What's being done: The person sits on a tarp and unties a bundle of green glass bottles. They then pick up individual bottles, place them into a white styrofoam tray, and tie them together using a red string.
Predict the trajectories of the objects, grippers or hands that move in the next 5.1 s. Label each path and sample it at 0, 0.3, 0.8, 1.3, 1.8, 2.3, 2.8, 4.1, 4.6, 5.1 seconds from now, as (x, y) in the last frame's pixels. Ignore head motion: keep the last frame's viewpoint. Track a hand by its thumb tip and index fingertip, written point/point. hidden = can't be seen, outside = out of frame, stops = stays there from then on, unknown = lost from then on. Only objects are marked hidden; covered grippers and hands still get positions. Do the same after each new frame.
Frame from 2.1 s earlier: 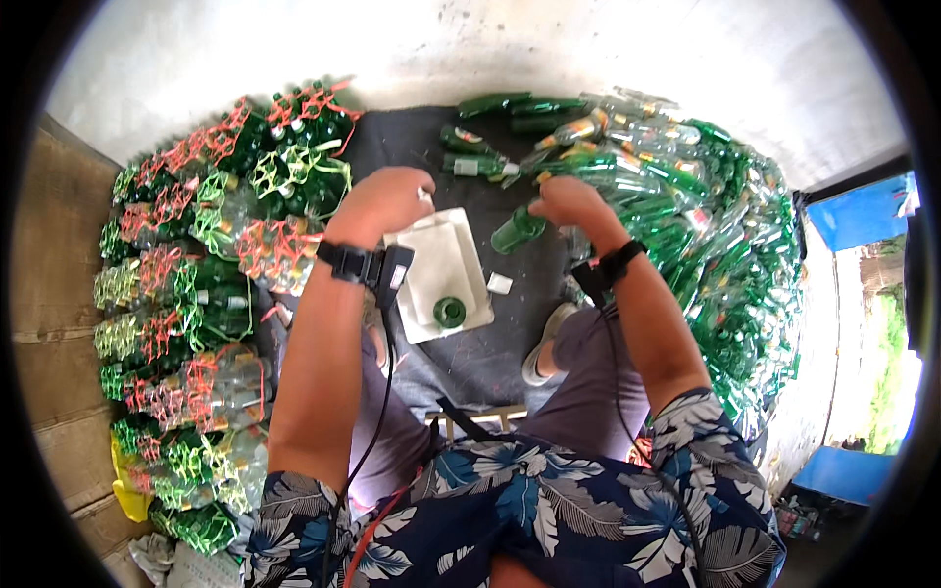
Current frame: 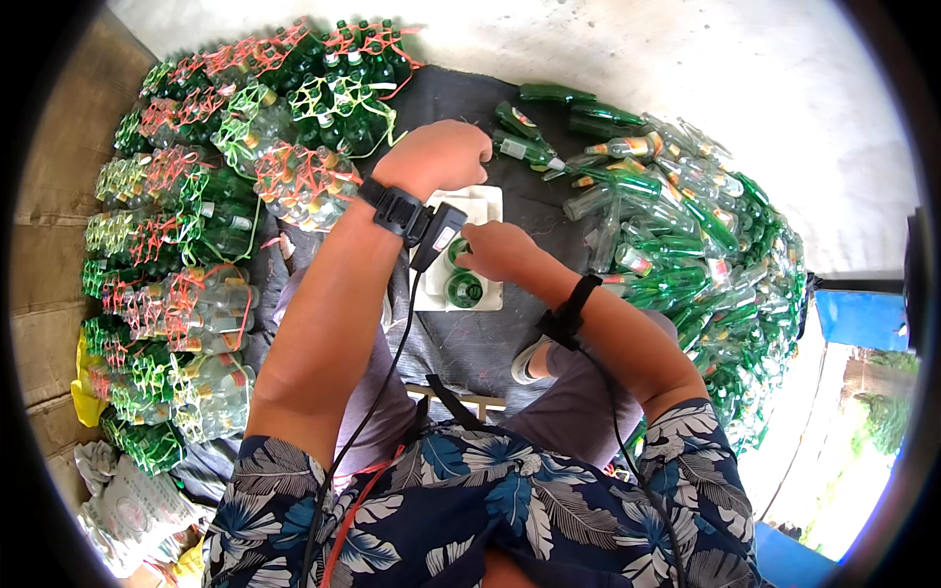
green glass bottle with white label: (523, 151) (523, 151) (523, 151) (523, 151) (523, 151) (523, 151) (523, 144) (478, 205) (458, 214) hidden
left hand: (472, 175)/(476, 161) (476, 177)/(477, 161) (476, 181)/(478, 165) (487, 199)/(488, 180) (486, 203)/(491, 186) (492, 190)/(495, 175) (484, 177)/(484, 163) (447, 31)/(449, 37) (449, 33)/(437, 48) (475, 74)/(464, 77)
right hand: (465, 259)/(475, 245) (483, 255)/(480, 243) (527, 217)/(528, 218) (576, 212)/(579, 212) (563, 189)/(564, 182) (547, 189)/(550, 186) (553, 160)/(556, 168) (502, 180)/(524, 181) (473, 198)/(495, 193) (483, 212)/(492, 201)

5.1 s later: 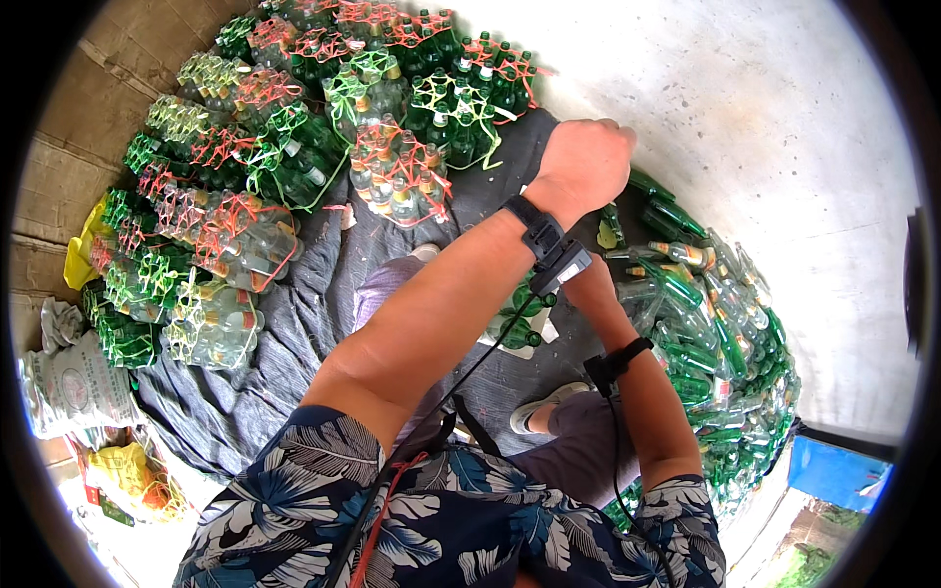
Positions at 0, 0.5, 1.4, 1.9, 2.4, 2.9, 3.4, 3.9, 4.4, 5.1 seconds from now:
green glass bottle with red and yellow label: (610, 220) (610, 220) (610, 220) (610, 220) (610, 220) (610, 220) (610, 220) (604, 199) (591, 203) (613, 201)
left hand: (621, 155)/(611, 153) (615, 158)/(602, 154) (611, 159)/(596, 156) (612, 168)/(594, 161) (609, 175)/(591, 166) (575, 234)/(569, 223) (577, 245)/(580, 229) (578, 231)/(583, 213) (574, 227)/(581, 211) (572, 187)/(570, 180)
right hand: (557, 268)/(568, 262) (552, 268)/(568, 265) (550, 267)/(565, 268) (550, 268)/(564, 267) (588, 279)/(593, 271) (610, 280)/(610, 284) (618, 251)/(617, 247) (607, 242)/(615, 235) (590, 245)/(592, 245) (618, 222)/(620, 226)

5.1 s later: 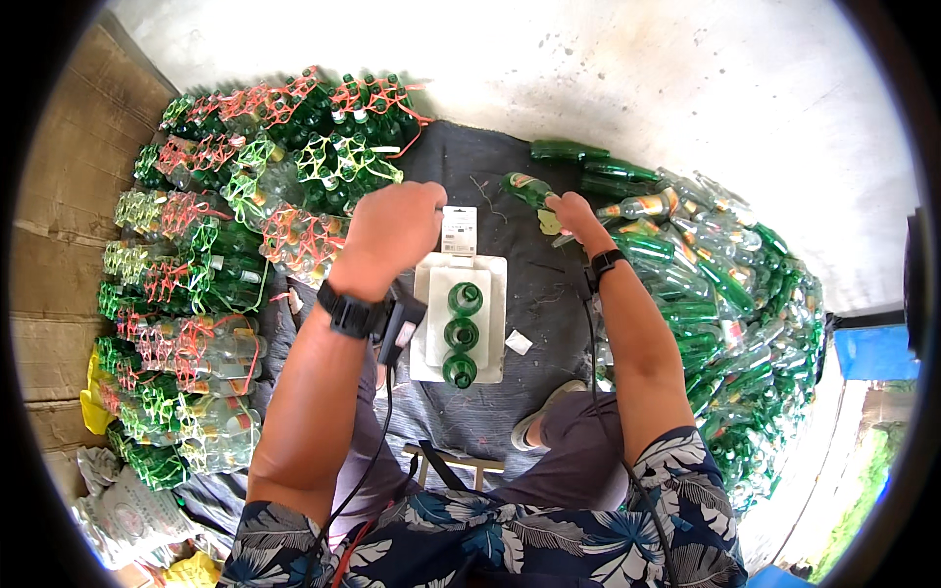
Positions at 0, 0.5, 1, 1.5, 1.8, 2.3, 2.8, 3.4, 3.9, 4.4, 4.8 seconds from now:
green glass bottle with red and yellow label: (529, 191) (493, 252) (474, 263) (470, 275) (469, 267) stops
green glass bottle: hidden hidden hidden hidden hidden hidden hidden hidden (736, 358) (736, 358) (722, 324)
left hand: (436, 215)/(435, 207) (441, 195)/(439, 191) (439, 198)/(433, 196) (436, 207)/(431, 202) (434, 214)/(428, 207) (436, 223)/(432, 205) (426, 217)/(425, 204) (427, 266)/(429, 247) (441, 249)/(439, 234) (451, 247)/(451, 230) (450, 255)/(449, 237)
right hand: (549, 208)/(553, 210) (518, 225)/(539, 223) (485, 242)/(503, 234) (471, 251)/(491, 243) (471, 251)/(487, 244) (471, 258)/(485, 240) (539, 274)/(549, 261) (672, 299)/(672, 296) (674, 305)/(670, 306) (638, 317)/(639, 319) (642, 299)/(636, 302)

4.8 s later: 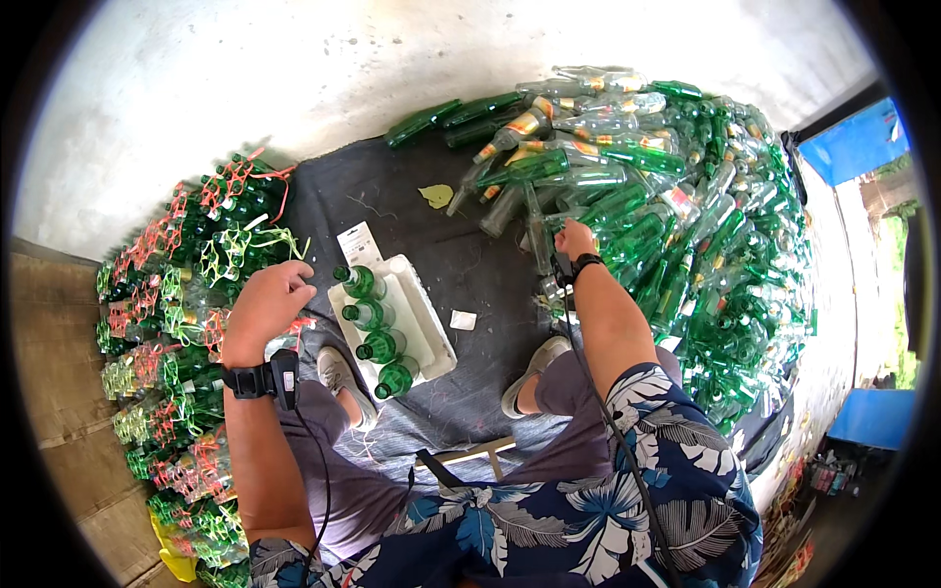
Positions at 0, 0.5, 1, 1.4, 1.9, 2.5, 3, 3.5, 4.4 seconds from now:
green glass bottle: (612, 207) (619, 208) (485, 333) hidden (248, 528) (340, 434) (351, 408) (359, 386) (362, 474)
left hand: (309, 294)/(305, 277) (306, 293)/(302, 277) (272, 301)/(265, 284) (319, 392)/(316, 376) (312, 374)/(282, 348) (355, 353)/(341, 343) stops
right hand: (566, 215)/(562, 222) (584, 208)/(575, 213) (515, 208)/(514, 226) (341, 392)/(369, 394) (344, 393)/(352, 385) (451, 327)/(451, 327) (440, 333)/(442, 334) (429, 335)/(431, 329) (434, 337)/(433, 337)

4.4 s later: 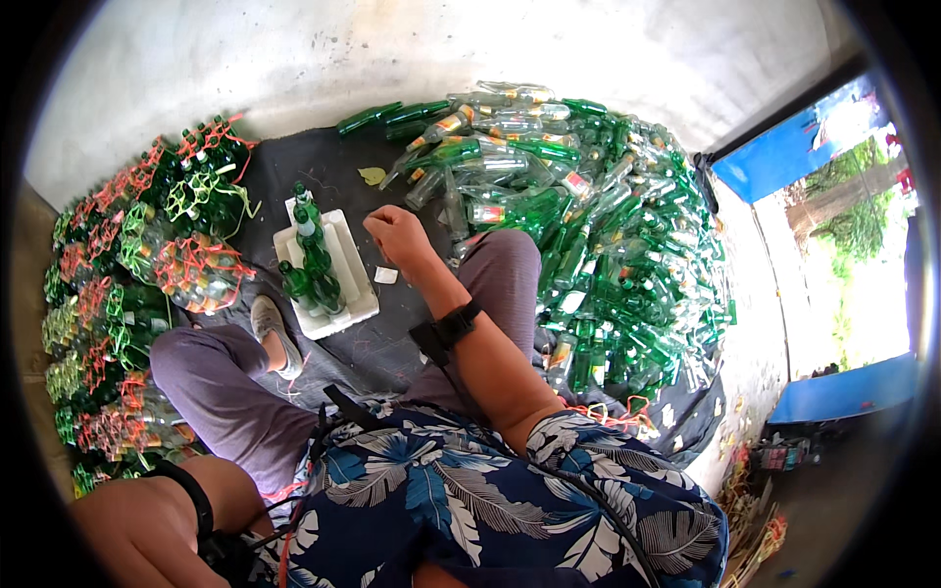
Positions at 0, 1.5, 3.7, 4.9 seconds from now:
left hand: (226, 536)/(187, 537) (241, 224)/(235, 224) (274, 16)/(323, 5) (181, 101)/(252, 62)
right hand: (367, 223)/(365, 228) (405, 190)/(403, 196) (394, 5)/(341, 12) (424, 43)/(354, 48)

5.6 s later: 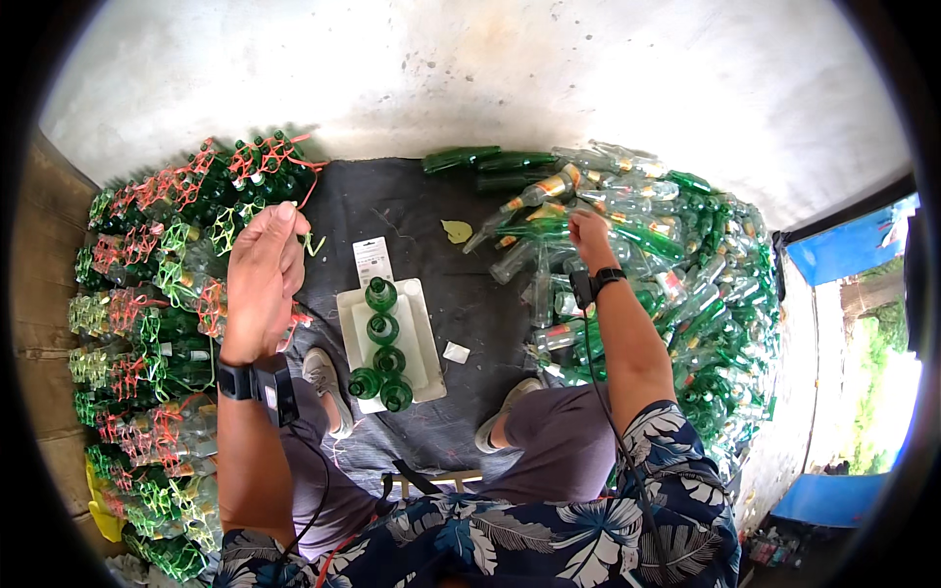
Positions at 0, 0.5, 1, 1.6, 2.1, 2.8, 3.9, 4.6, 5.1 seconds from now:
green glass bottle: (544, 228) (544, 228) (530, 226) (533, 194) (417, 289) (320, 304) (336, 338) (352, 351) (358, 353)
left hand: (283, 208)/(299, 232) (305, 218)/(312, 247) (303, 218)/(311, 247) (299, 216)/(303, 250) (350, 257)/(348, 231) (274, 235)/(266, 236) (328, 302)/(315, 299) (346, 330)/(334, 328) (350, 339)/(338, 337)
right hand: (573, 214)/(571, 210) (554, 229)/(548, 215) (559, 234)/(553, 215) (540, 237)/(562, 201) (447, 314)/(462, 253) (579, 217)/(482, 203) (597, 205)/(546, 205) stops

